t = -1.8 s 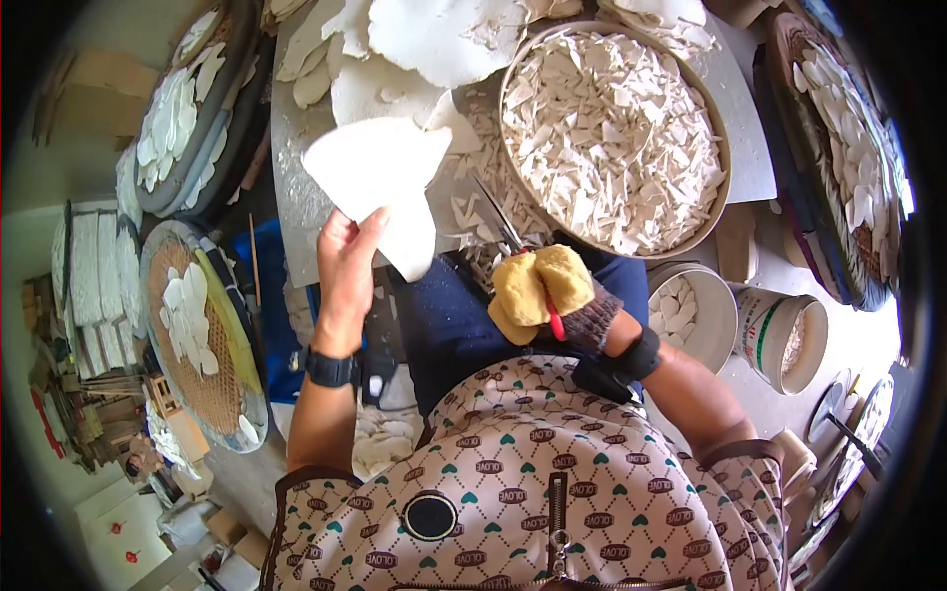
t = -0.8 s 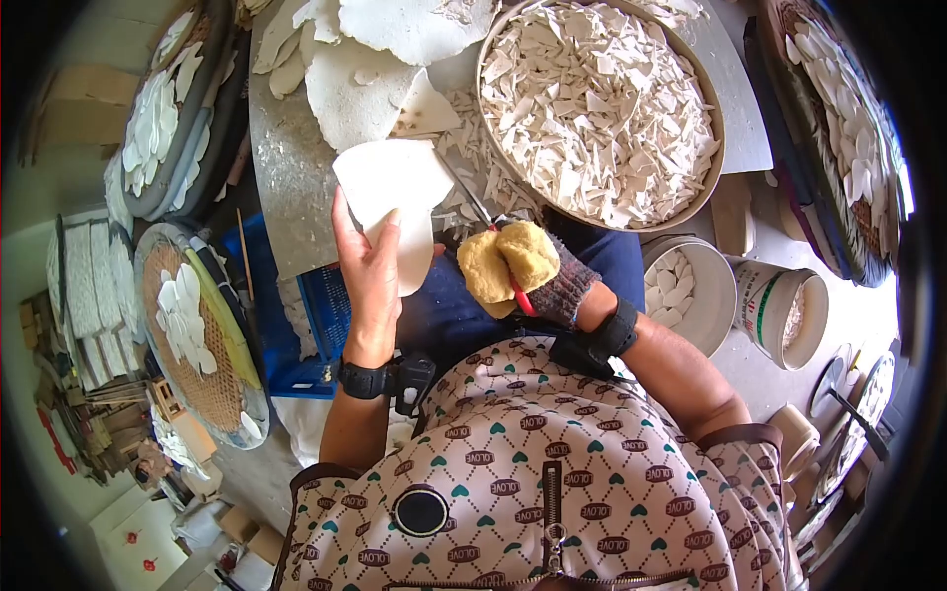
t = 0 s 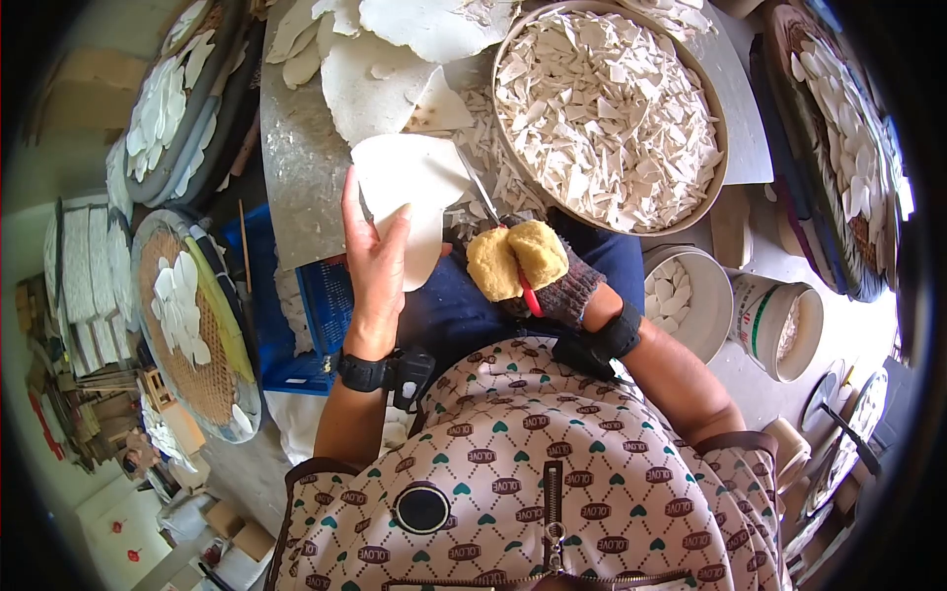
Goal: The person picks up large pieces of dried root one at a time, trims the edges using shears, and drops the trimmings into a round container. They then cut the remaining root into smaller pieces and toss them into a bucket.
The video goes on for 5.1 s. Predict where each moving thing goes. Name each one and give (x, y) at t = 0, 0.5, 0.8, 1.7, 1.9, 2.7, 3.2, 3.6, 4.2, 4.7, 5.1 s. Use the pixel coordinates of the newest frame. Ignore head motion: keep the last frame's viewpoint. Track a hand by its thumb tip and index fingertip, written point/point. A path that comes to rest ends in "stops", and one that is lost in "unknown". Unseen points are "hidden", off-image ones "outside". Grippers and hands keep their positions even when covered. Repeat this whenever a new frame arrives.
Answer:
shears with yellow padded red handles: (503, 235) (500, 228) (505, 226) (507, 225) (511, 224) (529, 228) (534, 222) (522, 225) (526, 221) (502, 256) (501, 239)
lobed white dried root slice: (410, 189) (414, 182) (417, 182) (418, 183) (425, 185) (448, 213) (448, 228) (442, 223) (434, 195) (372, 178) (408, 179)
left hand: (409, 210)/(355, 166) (418, 205)/(358, 173) (422, 203)/(367, 170) (410, 203)/(384, 149) (414, 203)/(394, 146) (441, 226)/(437, 164) (435, 239)/(443, 171) (414, 245)/(420, 188) (416, 218)/(400, 194) (370, 189)/(333, 168) (396, 186)/(368, 155)
right hand: (498, 260)/(478, 261) (484, 260)/(472, 242) (486, 272)/(475, 249) (496, 278)/(490, 257) (499, 274)/(493, 255) (524, 260)/(513, 255) (525, 257)/(519, 252) (523, 266)/(515, 256) (513, 267)/(509, 248) (504, 288)/(490, 270) (496, 288)/(483, 269)

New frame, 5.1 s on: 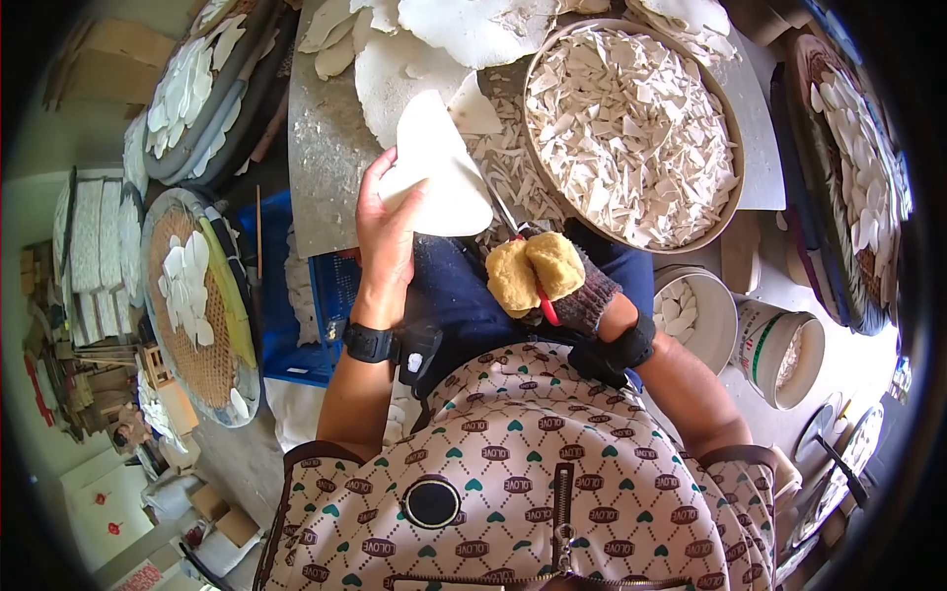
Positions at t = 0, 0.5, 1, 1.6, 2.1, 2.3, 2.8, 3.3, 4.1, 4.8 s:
shears with yellow padded red handles: (522, 244) (528, 250) (522, 258) (542, 249) (550, 246) (552, 241) (557, 250) (541, 256) (560, 241) (576, 250)
lobed white dried root slice: (436, 177) (438, 176) (421, 182) (398, 151) (403, 195) (380, 179) (275, 118) hidden hidden hidden
large rough-edged white dried root slice: (476, 21) (476, 21) (476, 21) (476, 21) (476, 21) (476, 21) (476, 21) (476, 21) (476, 21) (478, 1)
left hand: (425, 184)/(399, 151) (422, 191)/(412, 163) (410, 195)/(412, 196) (380, 180)/(377, 166) (372, 196)/(361, 175) (348, 183)/(342, 167) (241, 151)/(251, 139) (362, 91)/(369, 85) (491, 135)/(483, 125) (447, 39)/(437, 43)
right hand: (514, 291)/(503, 271) (527, 278)/(509, 268) (538, 283)/(512, 274) (540, 285)/(526, 260) (559, 264)/(540, 258) (558, 260)/(540, 253) (546, 281)/(535, 268) (538, 293)/(529, 277) (552, 291)/(537, 267) (571, 290)/(559, 265)

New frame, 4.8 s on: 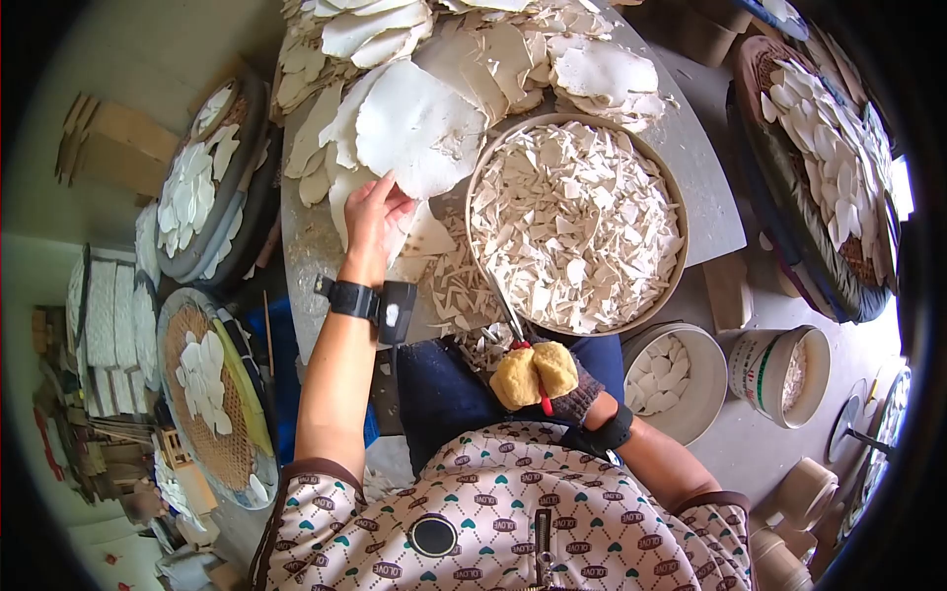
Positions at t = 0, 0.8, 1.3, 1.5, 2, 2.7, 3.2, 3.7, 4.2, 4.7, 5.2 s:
shears with yellow padded red handles: (522, 347) (478, 345) (470, 351) (472, 343) (487, 354) (502, 347) (499, 332) (474, 341) stops
large rough-edged white dried root slice: (419, 129) (394, 219) (414, 234) (424, 235) (380, 190) (376, 305) (409, 284) (378, 286) (382, 291) (390, 290) (398, 295)
left hand: (394, 176)/(389, 177) (382, 272)/(375, 253) (392, 280)/(389, 262) (401, 281)/(399, 262) (358, 258)/(356, 227) (323, 261)/(325, 281) (325, 319)/(353, 292) (359, 349)/(321, 314) (360, 347)/(322, 310) (360, 341)/(326, 296) (363, 343)/(332, 296)
right hand: (521, 382)/(509, 363) (493, 370)/(471, 359) (489, 365)/(467, 355) (484, 363)/(462, 350) (497, 361)/(482, 362) (514, 396)/(499, 355) (497, 374)/(484, 348) (486, 376)/(466, 354) (477, 373)/(455, 361) (483, 361)/(462, 353) (481, 357)/(459, 349)

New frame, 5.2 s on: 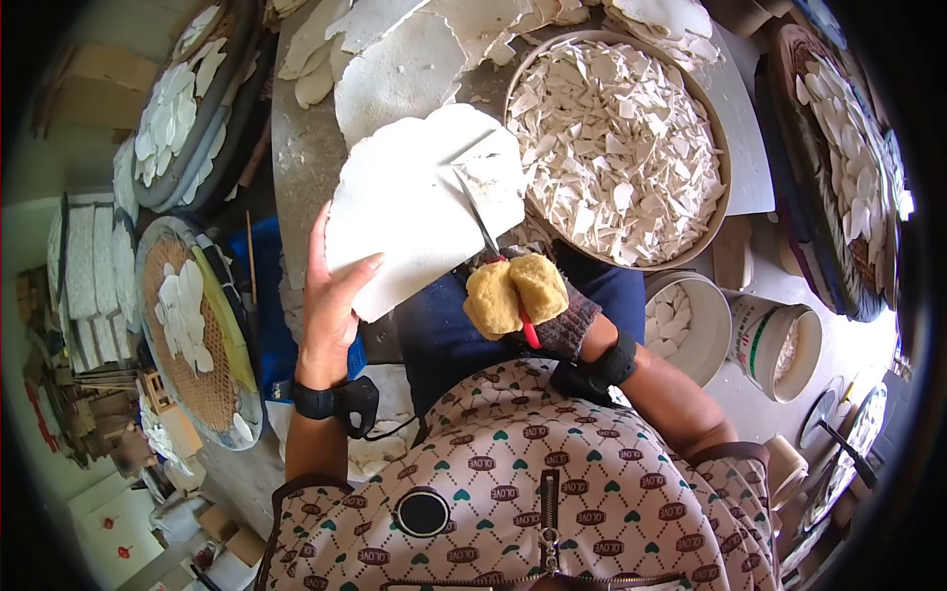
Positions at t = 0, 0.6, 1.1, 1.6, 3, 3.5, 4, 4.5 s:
shears with yellow padded red handles: (500, 262) (493, 252) (511, 237) (512, 238) (503, 267) (507, 290) (488, 285) (491, 280)
large rough-edged white dried root slice: (419, 202) (397, 203) (349, 221) (378, 262) (344, 220) (350, 214) (335, 280) (354, 286)
left hand: (377, 259)/(337, 202) (367, 266)/(329, 212) (329, 288)/(289, 233) (343, 328)/(297, 260) (318, 268)/(297, 235) (313, 246)/(302, 215) (293, 291)/(289, 302) (316, 298)/(311, 305)
right hand: (516, 282)/(490, 271) (495, 300)/(483, 270) (505, 302)/(491, 261) (497, 290)/(486, 259) (515, 290)/(490, 282) (511, 328)/(494, 310) (514, 303)/(489, 296) (516, 291)/(485, 283)

